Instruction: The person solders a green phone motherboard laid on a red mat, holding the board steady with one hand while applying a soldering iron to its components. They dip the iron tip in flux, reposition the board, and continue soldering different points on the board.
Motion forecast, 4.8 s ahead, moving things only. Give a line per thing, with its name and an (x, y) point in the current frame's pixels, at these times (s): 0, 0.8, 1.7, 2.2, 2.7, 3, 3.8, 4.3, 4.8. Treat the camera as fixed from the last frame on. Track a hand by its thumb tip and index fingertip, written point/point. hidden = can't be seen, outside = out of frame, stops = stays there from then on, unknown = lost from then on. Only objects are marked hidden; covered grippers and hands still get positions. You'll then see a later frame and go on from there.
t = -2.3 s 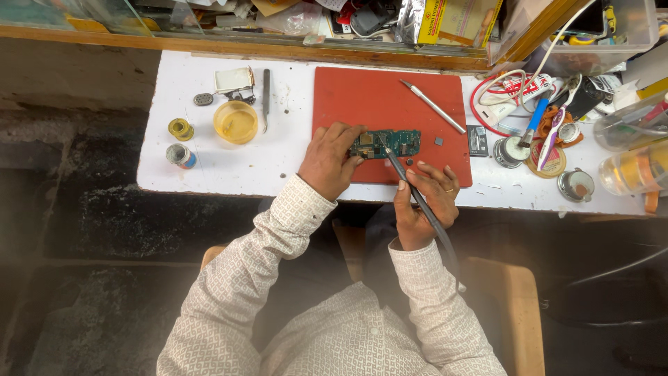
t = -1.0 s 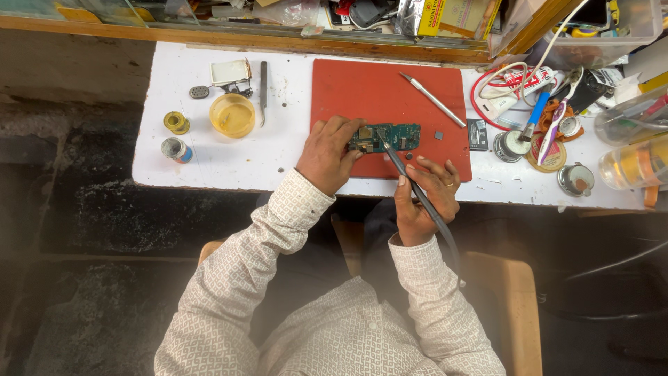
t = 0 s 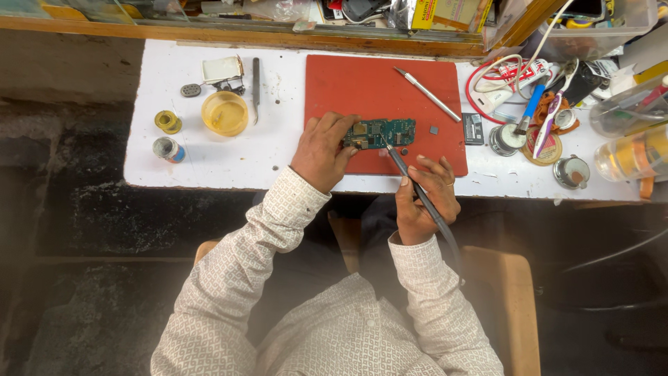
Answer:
black soldering iron: (415, 187) (413, 184) (413, 180) (415, 183) (418, 204) (552, 212) (416, 181) stops
right hand: (406, 177)/(410, 170) (402, 170)/(407, 166) (404, 170)/(408, 164) (407, 173)/(411, 167) (410, 200)/(418, 191) (531, 233)/(552, 223) (407, 173)/(411, 166) (407, 171)/(412, 164) (412, 170)/(418, 163)

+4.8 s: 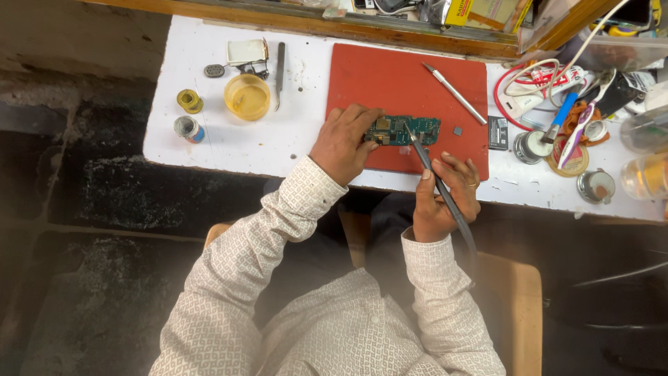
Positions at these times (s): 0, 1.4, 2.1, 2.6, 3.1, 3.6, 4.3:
right hand: (428, 171)/(435, 163) (425, 172)/(430, 166) (424, 173)/(429, 167) (416, 173)/(421, 168) (420, 174)/(426, 169) (418, 175)/(425, 169) (415, 175)/(420, 171)

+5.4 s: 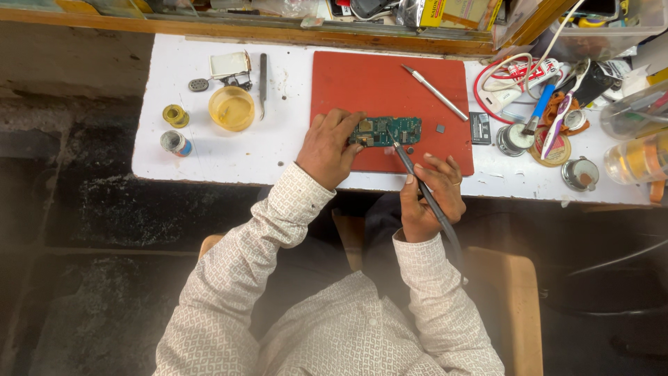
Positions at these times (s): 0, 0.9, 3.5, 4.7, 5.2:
black soldering iron: (422, 186) (461, 183) hidden hidden hidden
left hand: (357, 149)/(362, 115) (355, 149)/(359, 114) (310, 222)/(302, 213) (314, 229)/(312, 219) (325, 198)/(322, 185)
right hand: (412, 174)/(417, 169) (458, 179)/(465, 172) outside unknown

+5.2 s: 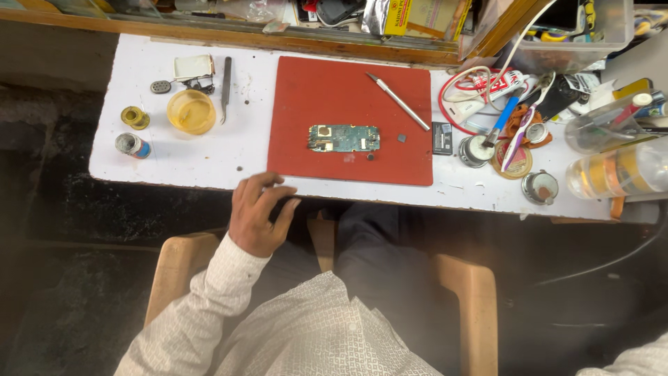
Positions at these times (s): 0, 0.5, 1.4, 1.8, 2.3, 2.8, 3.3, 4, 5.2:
small square gray chip: (401, 138) (401, 138) (405, 134) (406, 133) (392, 137) (383, 126) (374, 116) (388, 122) (411, 122)
left hand: (294, 202)/(290, 189) (328, 156)/(320, 121) (329, 162)/(324, 129) stops

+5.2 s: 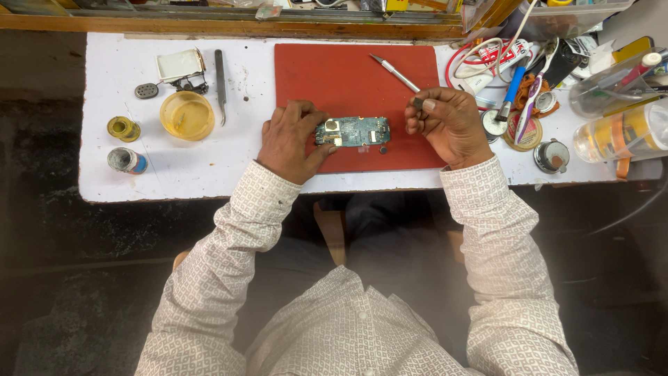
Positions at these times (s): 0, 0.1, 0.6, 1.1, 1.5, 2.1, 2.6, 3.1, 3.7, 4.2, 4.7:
green phone motherboard: (353, 132) (353, 132) (353, 131) (350, 120) (347, 114) stops
small square gray chip: (417, 103) (412, 105) (396, 123) (405, 126) (391, 137) (362, 149) stops
silver craft knife: (405, 80) (405, 80) (405, 80) (405, 80) (405, 80) (405, 80) (405, 80) (405, 80) (405, 80) (405, 80) (434, 92)
left hand: (333, 152)/(324, 120) (333, 152)/(324, 119) (332, 151)/(323, 119) (331, 136)/(321, 105) (328, 132)/(324, 112) (352, 146)/(356, 147) (353, 149)/(355, 144) (337, 149)/(338, 143) (324, 160)/(324, 154) (325, 162)/(327, 156) (300, 159)/(294, 146)
right hand: (426, 104)/(417, 100) (419, 107)/(412, 101) (400, 127)/(399, 118) (408, 131)/(408, 120) (393, 140)/(396, 131) (362, 153)/(367, 143) (364, 156)/(365, 145) (364, 153)/(365, 145) (365, 154)/(365, 140) (407, 90)/(415, 81) (437, 89)/(439, 80)

